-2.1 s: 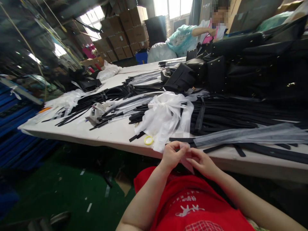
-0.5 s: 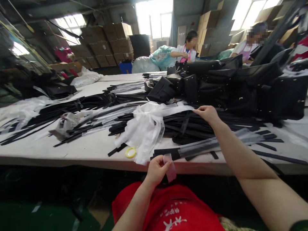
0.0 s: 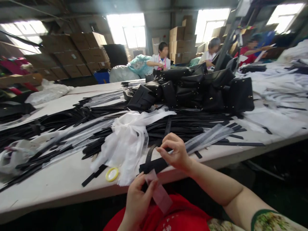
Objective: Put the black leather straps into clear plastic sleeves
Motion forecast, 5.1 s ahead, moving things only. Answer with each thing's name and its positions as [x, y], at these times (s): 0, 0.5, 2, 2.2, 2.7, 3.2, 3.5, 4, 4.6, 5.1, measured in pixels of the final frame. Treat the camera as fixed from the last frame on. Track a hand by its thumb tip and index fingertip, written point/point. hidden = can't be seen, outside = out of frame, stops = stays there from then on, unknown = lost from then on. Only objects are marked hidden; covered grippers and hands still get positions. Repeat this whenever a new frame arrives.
clear plastic sleeve: [159, 192] [159, 192] [145, 215] [156, 188] [157, 189] [153, 190] [155, 193] [200, 154] [195, 148] [194, 151]
black leather strap: [151, 151] [171, 151] [166, 156] [163, 156] [163, 161] [157, 173] [157, 176] [201, 152] [195, 149] [194, 152]
left hand: [155, 179]/[155, 187] [162, 187]/[160, 195] [156, 175]/[158, 187] [159, 172]/[161, 182] [158, 169]/[161, 179] [157, 164]/[161, 175] [161, 167]/[162, 169] [166, 192]/[165, 192] [149, 172]/[149, 166] [156, 190]/[144, 174]
right hand: [155, 151]/[159, 156] [169, 146]/[164, 151] [169, 139]/[162, 142] [161, 152]/[156, 150] [165, 139]/[157, 142] [155, 162]/[150, 166] [159, 156]/[157, 164] [235, 114]/[230, 120] [221, 136]/[223, 129] [183, 166]/[179, 153]

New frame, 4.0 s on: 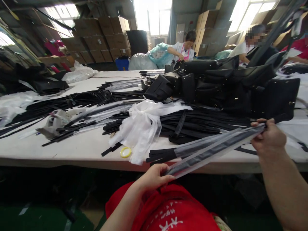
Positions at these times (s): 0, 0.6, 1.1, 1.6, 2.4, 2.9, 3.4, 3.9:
clear plastic sleeve: [214, 153] [209, 146] [207, 149] hidden hidden hidden hidden hidden
black leather strap: [217, 151] [209, 147] [207, 150] hidden hidden hidden hidden hidden
clear plastic sleeve: hidden hidden hidden hidden hidden hidden [147, 146] [167, 172]
bundle of sleeved black straps: [207, 144] [207, 144] [207, 144] [211, 141] [221, 143] stops
left hand: [174, 178]/[172, 178] [159, 158]/[160, 153] [162, 175]/[154, 159] [173, 159]/[176, 148] [175, 152]/[172, 142] [145, 150]/[140, 148] [146, 150]/[146, 154] [161, 168]/[164, 166]
right hand: [267, 118]/[258, 124] [241, 139]/[246, 133] [191, 160]/[189, 148] [199, 148]/[198, 140] [204, 152]/[203, 139] unknown

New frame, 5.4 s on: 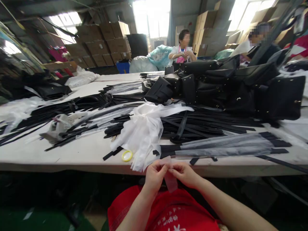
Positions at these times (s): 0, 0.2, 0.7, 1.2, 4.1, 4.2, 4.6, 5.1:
clear plastic sleeve: [169, 176] [163, 182] [161, 202] [161, 221] hidden hidden [158, 189] [155, 186]
black leather strap: hidden [186, 133] [202, 106] [167, 168] [217, 152] [204, 154] [171, 167] [162, 174]
left hand: [170, 164]/[169, 166] [169, 165]/[165, 171] [170, 167]/[166, 173] [180, 176]/[177, 183] unknown
right hand: [169, 169]/[169, 176] [185, 137]/[183, 135] [211, 99]/[207, 100] [182, 141]/[175, 136] [186, 138]/[176, 142] [181, 148]/[172, 148] [190, 139]/[178, 143] [183, 149]/[175, 152]

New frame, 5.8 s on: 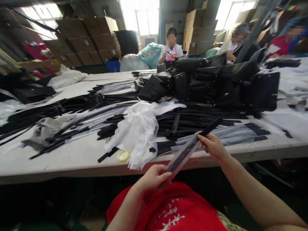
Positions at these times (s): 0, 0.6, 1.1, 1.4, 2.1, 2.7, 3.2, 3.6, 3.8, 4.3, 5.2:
clear plastic sleeve: [181, 160] [221, 147] [217, 141] [199, 147] [199, 147] hidden hidden hidden hidden hidden hidden
black leather strap: [185, 153] [234, 141] [217, 141] [199, 148] [199, 148] hidden hidden hidden hidden hidden hidden
clear plastic sleeve: hidden hidden hidden hidden [155, 130] [173, 175] [172, 175] [175, 174] [173, 169] [173, 171] [167, 166]
left hand: [172, 172]/[171, 179] [177, 161]/[175, 165] [168, 154]/[169, 154] [141, 160]/[143, 160] [162, 139]/[162, 142] [165, 192]/[166, 196] [173, 159]/[175, 165] [176, 163]/[172, 178] [176, 162]/[175, 165] [175, 160]/[170, 164] [173, 163]/[166, 168]
right hand: [198, 136]/[196, 135] [268, 124]/[270, 128] [225, 142]/[224, 138] [198, 158]/[195, 153] [181, 160]/[176, 158] [173, 151]/[168, 154] [167, 188]/[163, 195] [169, 186]/[161, 187] [169, 188]/[162, 191] [173, 169]/[169, 175] [196, 118]/[192, 116]

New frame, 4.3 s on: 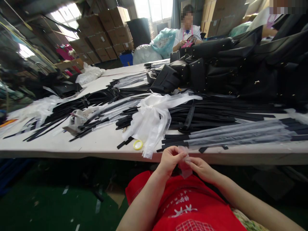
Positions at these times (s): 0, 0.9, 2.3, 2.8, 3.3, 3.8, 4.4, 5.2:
clear plastic sleeve: [185, 164] [179, 159] [177, 162] [184, 164] [170, 175] [179, 160] [181, 164] [180, 159]
black leather strap: hidden [202, 112] [210, 133] [201, 141] [185, 148] [195, 141] [197, 141] [188, 145]
left hand: [187, 154]/[182, 157] [185, 157]/[178, 161] [183, 165]/[177, 167] [184, 165]/[184, 163] [181, 160]/[181, 162] [186, 157]/[184, 162] [186, 160]/[184, 164] [187, 151]/[187, 155]
right hand: [185, 162]/[181, 168] [213, 112]/[208, 109] [207, 136]/[201, 134] unknown

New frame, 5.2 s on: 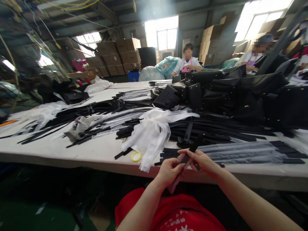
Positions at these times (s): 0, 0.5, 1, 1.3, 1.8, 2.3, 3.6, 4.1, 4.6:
clear plastic sleeve: [179, 172] [205, 167] [224, 155] hidden hidden hidden hidden hidden hidden
black leather strap: [186, 158] [220, 156] [224, 155] hidden hidden hidden hidden hidden hidden
bundle of sleeved black straps: [238, 153] [238, 153] [222, 151] [219, 153] [223, 163] [224, 161] [153, 109] [138, 96] [138, 96]
left hand: [185, 164]/[185, 169] [191, 189]/[185, 189] [188, 164]/[186, 147] [182, 166]/[184, 150] [185, 173]/[188, 167] [186, 171]/[187, 164] [97, 104]/[102, 106] [106, 121]/[109, 113] [109, 155]/[110, 147]
right hand: [187, 151]/[178, 153] [248, 135]/[239, 139] [279, 148]/[283, 140] [269, 158]/[250, 142] [273, 157]/[264, 153] [274, 158]/[271, 155] unknown

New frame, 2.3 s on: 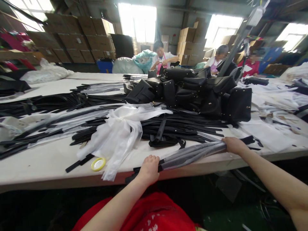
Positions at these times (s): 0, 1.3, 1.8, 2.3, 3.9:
bundle of sleeved black straps: [192, 155] [126, 106] [107, 91] stops
left hand: [156, 173]/[158, 165] [18, 99]/[32, 102] [47, 123]/[52, 112] [48, 172]/[50, 161] [73, 102]/[70, 101]

